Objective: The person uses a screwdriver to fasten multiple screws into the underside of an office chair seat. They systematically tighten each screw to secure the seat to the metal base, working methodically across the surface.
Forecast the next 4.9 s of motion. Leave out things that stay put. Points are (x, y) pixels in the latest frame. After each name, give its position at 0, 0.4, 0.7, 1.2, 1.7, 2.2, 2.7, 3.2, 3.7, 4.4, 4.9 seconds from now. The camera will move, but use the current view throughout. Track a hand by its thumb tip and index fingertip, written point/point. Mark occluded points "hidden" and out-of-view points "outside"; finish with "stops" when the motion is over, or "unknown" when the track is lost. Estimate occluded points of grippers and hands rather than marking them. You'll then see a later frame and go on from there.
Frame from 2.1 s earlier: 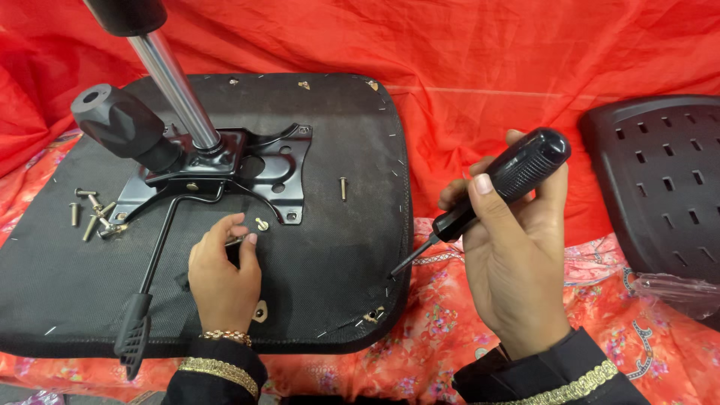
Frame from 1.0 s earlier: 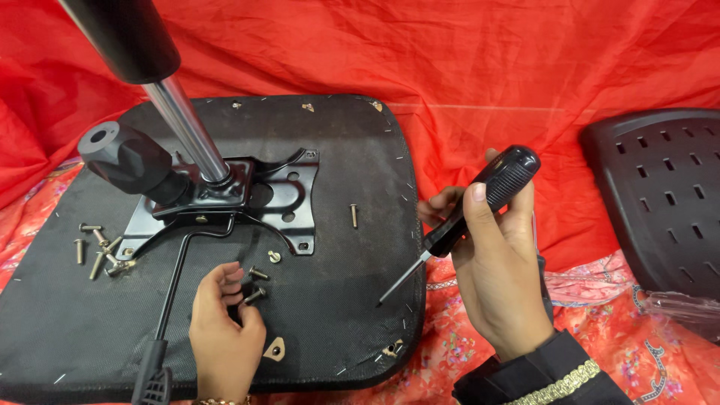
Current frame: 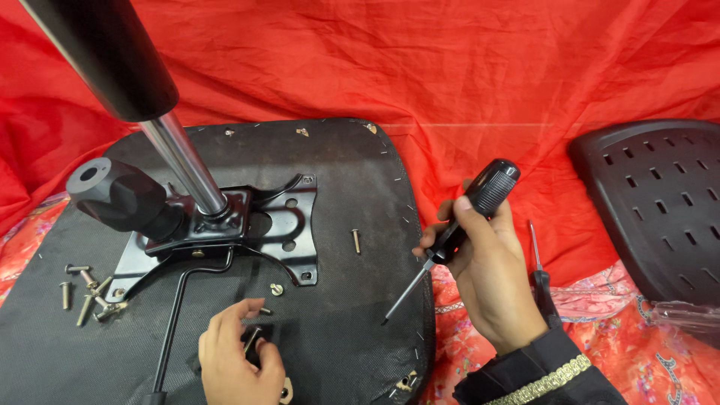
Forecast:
black-handled screwdriver: (457, 233) (438, 182) (429, 150) (434, 96) (439, 89) (460, 67) (431, 52) (424, 49) (414, 41) (406, 36) (402, 38)
silver screw: (371, 128) (371, 128) (371, 128) (371, 128) (371, 128) (371, 128) (371, 128) (371, 128) (371, 128) (371, 128) (377, 114)
left hand: (262, 345)/(257, 304) (303, 267)/(295, 236) (345, 216)/(342, 197) (363, 182)/(362, 166) (363, 191)/(355, 176) (361, 186)/(355, 169) (370, 157)/(361, 125) (371, 153)/(369, 112) (370, 151)/(368, 111) (423, 27)/outside (420, 35)/(399, 13)
right hand: (466, 202)/(464, 194) (434, 178)/(439, 161) (418, 151)/(437, 121) (422, 92)/(442, 80) (428, 86)/(448, 77) (453, 64)/(474, 54) (420, 50)/(438, 34) (413, 46)/(431, 30) (402, 43)/(423, 18) (388, 62)/(396, 42) (396, 57)/(391, 39)

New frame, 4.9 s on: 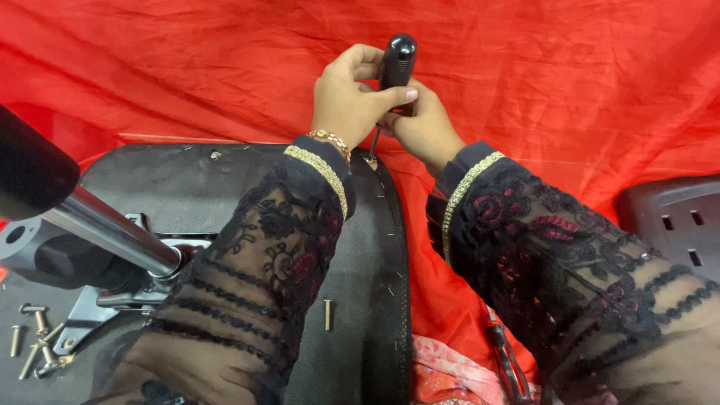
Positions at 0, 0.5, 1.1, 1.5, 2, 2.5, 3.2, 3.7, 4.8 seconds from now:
left hand: (409, 94)/(384, 62) (392, 90)/(378, 61) (394, 91)/(381, 70) (404, 96)/(393, 71) (392, 98)/(379, 72) (388, 98)/(378, 75) (396, 101)/(367, 85) (385, 104)/(372, 84) (395, 102)/(376, 81)

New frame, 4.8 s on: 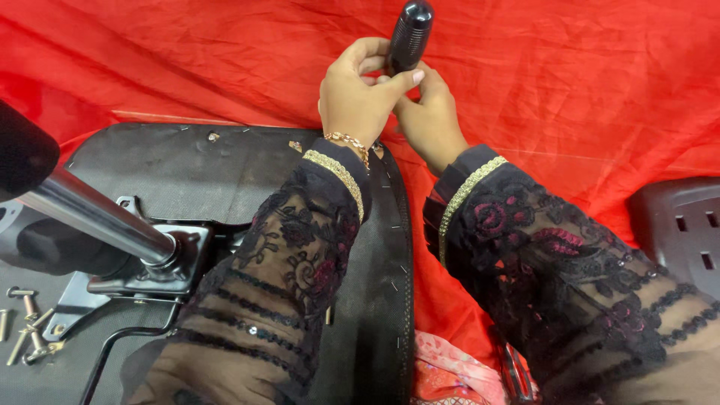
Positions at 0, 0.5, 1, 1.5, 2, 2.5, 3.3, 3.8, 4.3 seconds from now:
black-handled screwdriver: (399, 68) (401, 69) (412, 69) (425, 67) (420, 65) (409, 62) (406, 64) (395, 65) (396, 62)
left hand: (410, 82)/(390, 59) (412, 85)/(390, 51) (408, 81)/(399, 44) (379, 131)/(377, 120) (376, 151)/(376, 137) (369, 158)/(376, 135) (380, 148)/(375, 137) (381, 149)/(378, 136) (386, 145)/(371, 133)
right hand: (386, 89)/(391, 68) (386, 96)/(390, 67) (394, 91)/(402, 63) (408, 82)/(418, 52) (410, 75)/(415, 46) (399, 79)/(401, 49) (379, 86)/(395, 48) (370, 89)/(386, 54) (380, 87)/(388, 67)

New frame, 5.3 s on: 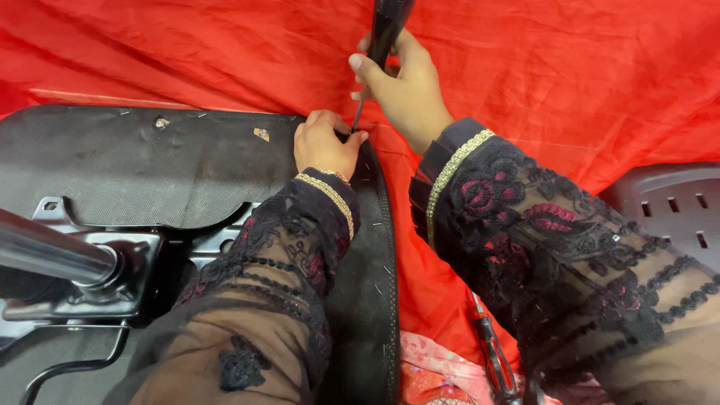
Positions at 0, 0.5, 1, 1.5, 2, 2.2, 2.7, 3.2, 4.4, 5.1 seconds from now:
black-handled screwdriver: (380, 45) (373, 48) (377, 49) (364, 47) (358, 44) (359, 39) (369, 40) (377, 38) (389, 38) (393, 40)
right hand: (355, 61)/(364, 40) (351, 67)/(359, 41) (352, 65)/(360, 43) (344, 65)/(349, 45) (340, 67)/(347, 43) (357, 58)/(360, 20) (361, 63)/(368, 25) (356, 57)/(374, 25) (378, 63)/(382, 21) (364, 60)/(377, 32)

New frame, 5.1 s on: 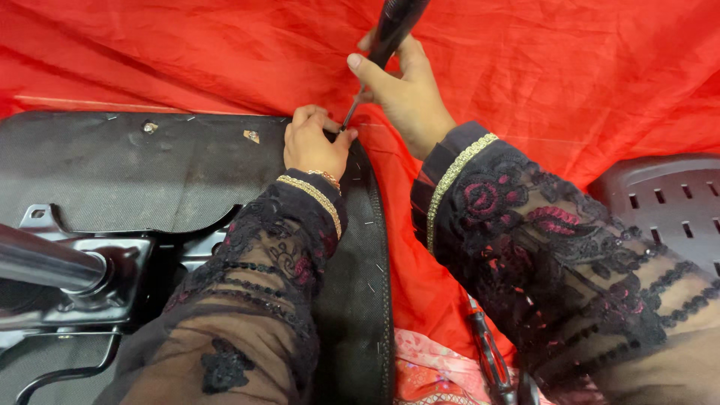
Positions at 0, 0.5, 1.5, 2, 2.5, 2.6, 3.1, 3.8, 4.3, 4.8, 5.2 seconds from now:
right hand: (357, 62)/(369, 36) (357, 59)/(368, 32) (358, 68)/(361, 39) (365, 54)/(371, 25) (378, 54)/(388, 20) (383, 57)/(384, 21) (374, 54)/(382, 24) (372, 66)/(381, 27) (368, 70)/(366, 37) (372, 69)/(374, 36) (370, 62)/(380, 32)

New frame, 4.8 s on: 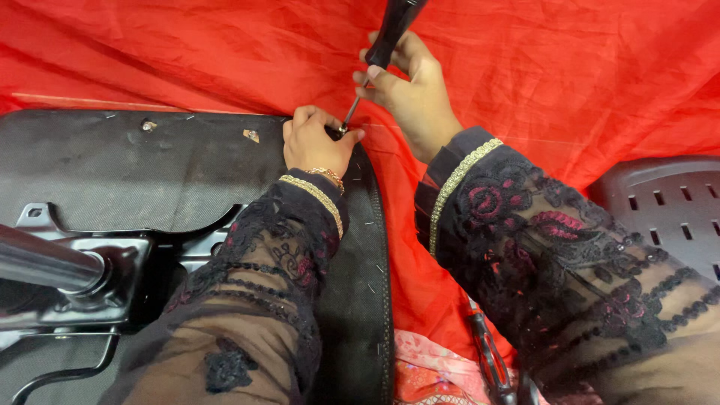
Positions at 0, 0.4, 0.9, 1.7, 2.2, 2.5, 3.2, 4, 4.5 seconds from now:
black-handled screwdriver: (386, 40) (392, 42) (396, 39) (400, 45) (397, 49) (392, 43) (361, 50) (339, 45) (387, 32)
left hand: (357, 136)/(340, 134) (353, 136)/(344, 131) (348, 136)/(346, 120) (350, 129)/(343, 123) (349, 129)/(342, 118) (352, 131)/(337, 132) (352, 135)/(344, 136) (359, 135)/(346, 130) (352, 133)/(350, 124)
right hand: (374, 69)/(376, 36) (372, 61)/(382, 32) (376, 58)/(381, 30) (374, 65)/(385, 40) (361, 67)/(383, 43) (362, 66)/(376, 46) (346, 92)/(348, 82) (347, 95)/(341, 91) (363, 88)/(360, 82)

